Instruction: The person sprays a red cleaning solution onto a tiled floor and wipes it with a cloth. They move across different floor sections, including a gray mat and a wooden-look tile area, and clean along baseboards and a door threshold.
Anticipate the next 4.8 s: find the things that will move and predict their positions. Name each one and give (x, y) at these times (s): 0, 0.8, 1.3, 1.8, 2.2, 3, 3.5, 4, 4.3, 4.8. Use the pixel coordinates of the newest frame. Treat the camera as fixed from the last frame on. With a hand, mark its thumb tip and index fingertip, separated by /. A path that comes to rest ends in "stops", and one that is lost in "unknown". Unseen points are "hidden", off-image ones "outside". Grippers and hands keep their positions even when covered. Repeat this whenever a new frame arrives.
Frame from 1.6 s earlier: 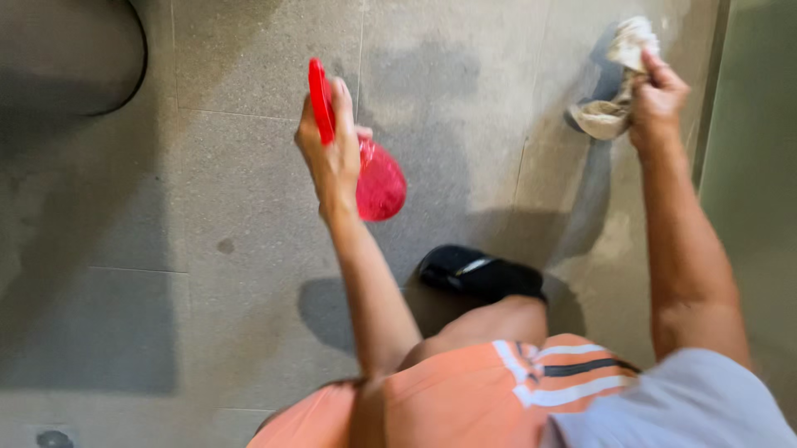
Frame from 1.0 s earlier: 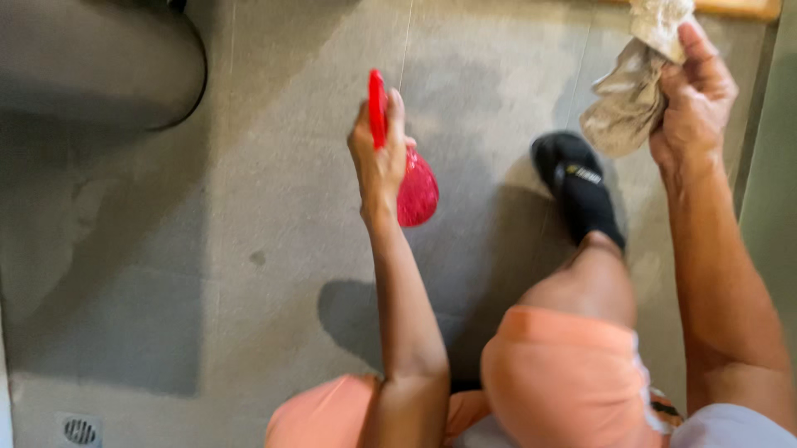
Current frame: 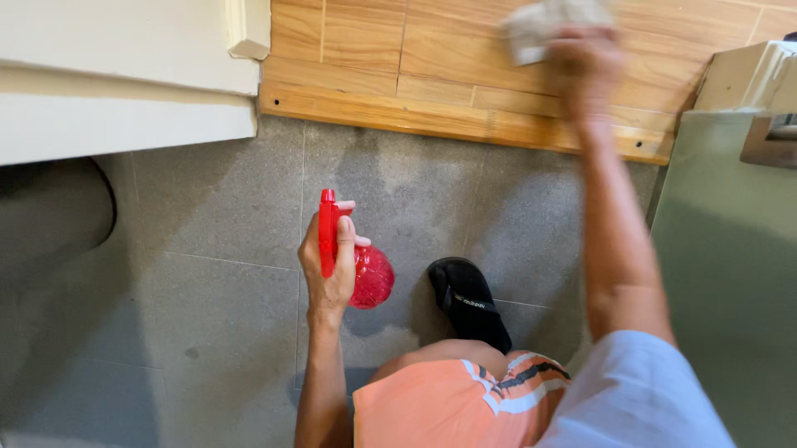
red spray bottle: (356, 261) (386, 225) (397, 202) (343, 191) (372, 186) (318, 186) (346, 181) (346, 175) (343, 183) (338, 203)
off-white cleaning cloth: (555, 25) (652, 34) (676, 47) (384, 73) (594, 91) (256, 7) outside (247, 9) (175, 23) outside
left hand: (342, 221)/(349, 208) (374, 179)/(379, 170) (392, 146)/(396, 143) (319, 117)/(325, 114) (346, 108)/(360, 113) (269, 143)/(286, 135) (302, 143)/(315, 135) (301, 131)/(314, 127) (293, 145)/(296, 136) (290, 166)/(302, 160)
right hand: (561, 44)/(552, 54) (638, 66)/(637, 50) (639, 74)/(648, 41) (396, 96)/(385, 90) (590, 126)/(572, 114) (279, 29)/(259, 20) (254, 22)/(234, 7) (258, 34)/(235, 26) (183, 29)/outside outside

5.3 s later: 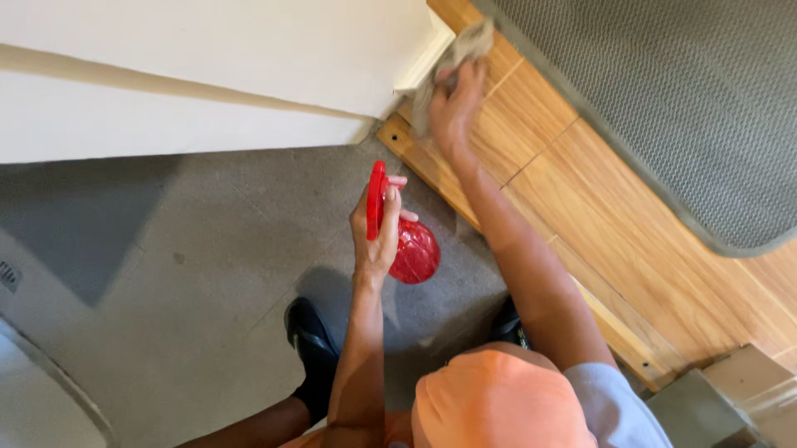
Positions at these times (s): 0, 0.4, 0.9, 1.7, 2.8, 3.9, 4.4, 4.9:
red spray bottle: (402, 236) (407, 235) (432, 221) (525, 216) (557, 213) (605, 135) (684, 128) (684, 85)
off-white cleaning cloth: (456, 62) (456, 49) (648, 247) outside (720, 327) outside outside outside
left hand: (391, 188)/(399, 181) (399, 184)/(407, 178) (432, 168)/(438, 162) (549, 162)/(537, 161) (626, 152)/(614, 157) (634, 76)/(630, 93) (708, 76)/(695, 80) (702, 34)/(692, 24)
right hand: (441, 82)/(442, 67) (443, 98)/(437, 74) (636, 267)/(640, 260) (733, 298)/(791, 294) (650, 335)/(687, 317) outside outside unknown

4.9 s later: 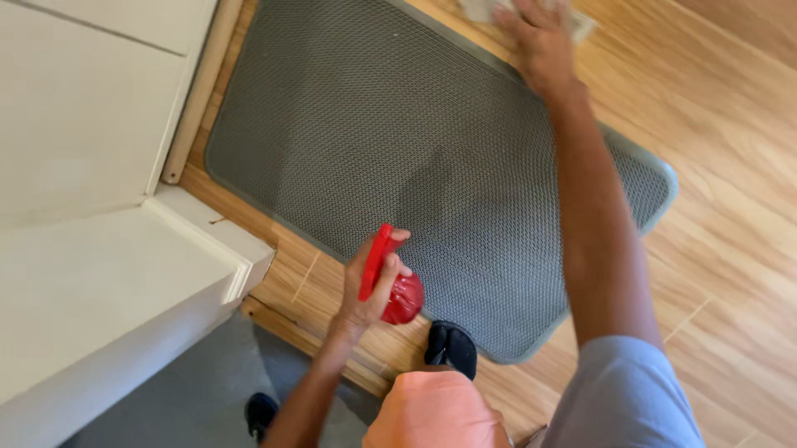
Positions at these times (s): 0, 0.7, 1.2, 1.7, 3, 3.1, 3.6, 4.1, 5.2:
red spray bottle: (394, 286) (294, 214) (314, 189) (393, 209) (406, 238) (408, 239) (412, 243) (396, 237) (468, 298)
off-white cleaning cloth: outside (748, 88) (730, 392) (724, 446) outside outside (628, 440) (615, 446) hidden
left hand: (392, 256)/(399, 237) (290, 141)/(312, 142) (306, 126)/(324, 121) (407, 169)/(412, 147) (422, 210)/(443, 198) (425, 208)/(447, 197) (434, 213)/(455, 205) (409, 206)/(426, 193) (492, 259)/(488, 232)

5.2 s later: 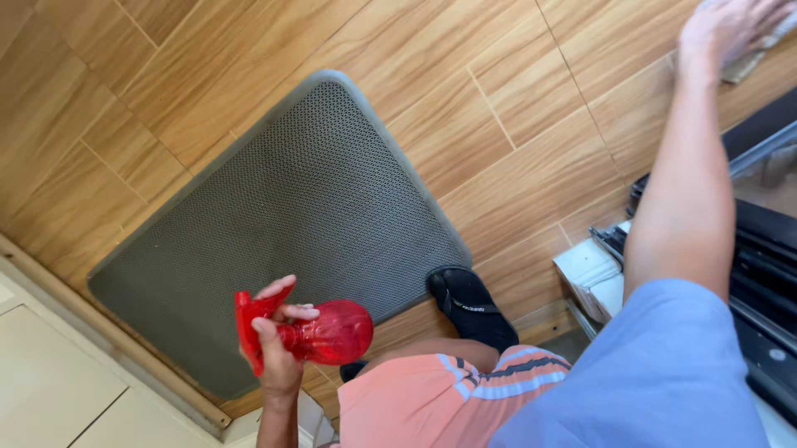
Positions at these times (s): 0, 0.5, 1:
red spray bottle: (306, 332) (214, 249) (80, 291)
left hand: (255, 320)/(277, 282) (152, 244)/(178, 199) (32, 284)/(57, 257)

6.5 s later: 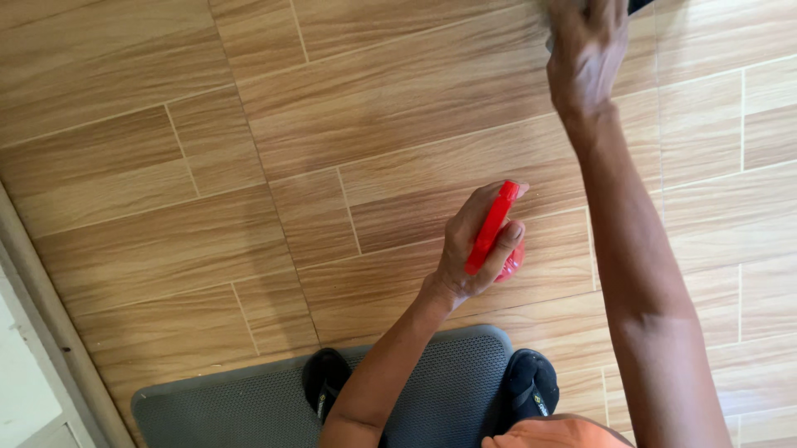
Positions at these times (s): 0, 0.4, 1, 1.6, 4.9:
red spray bottle: (498, 243) (490, 239) (495, 236) (575, 279) (634, 354)
off-white cleaning cloth: (554, 25) (520, 36) (640, 145) (745, 425) (762, 170)
left hand: (521, 224)/(516, 190) (510, 216)/(508, 183) (508, 206)/(507, 177) (608, 259)/(585, 209) outside/(603, 190)
right hand: (560, 13)/outside (516, 39)/(500, 9) (594, 177)/(610, 147) (699, 411)/(738, 401) (743, 135)/(774, 106)

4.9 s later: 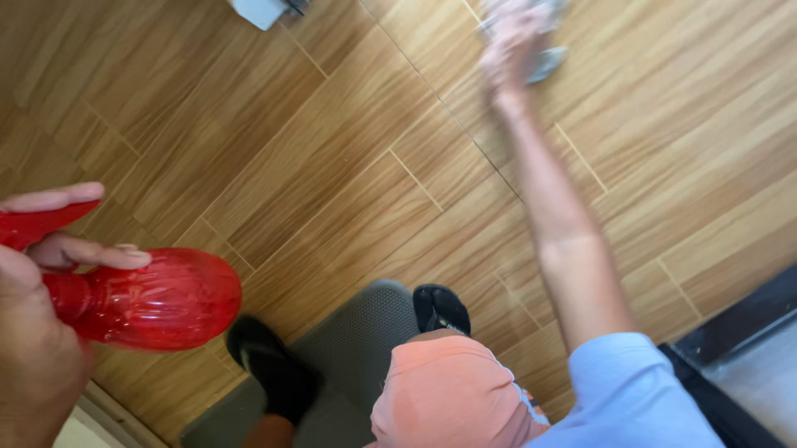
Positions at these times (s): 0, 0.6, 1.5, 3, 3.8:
red spray bottle: (112, 292) (164, 240) (196, 154) (163, 140) (183, 119)
off-white cleaning cloth: (530, 30) (276, 36) outside hidden (299, 57)
left hand: (10, 266)/(91, 201) (125, 208)/(153, 185) (200, 138)/(198, 113) (161, 124)/(169, 118) (200, 108)/(185, 84)
right hand: (494, 10)/outside (284, 66)/(256, 52) outside unknown

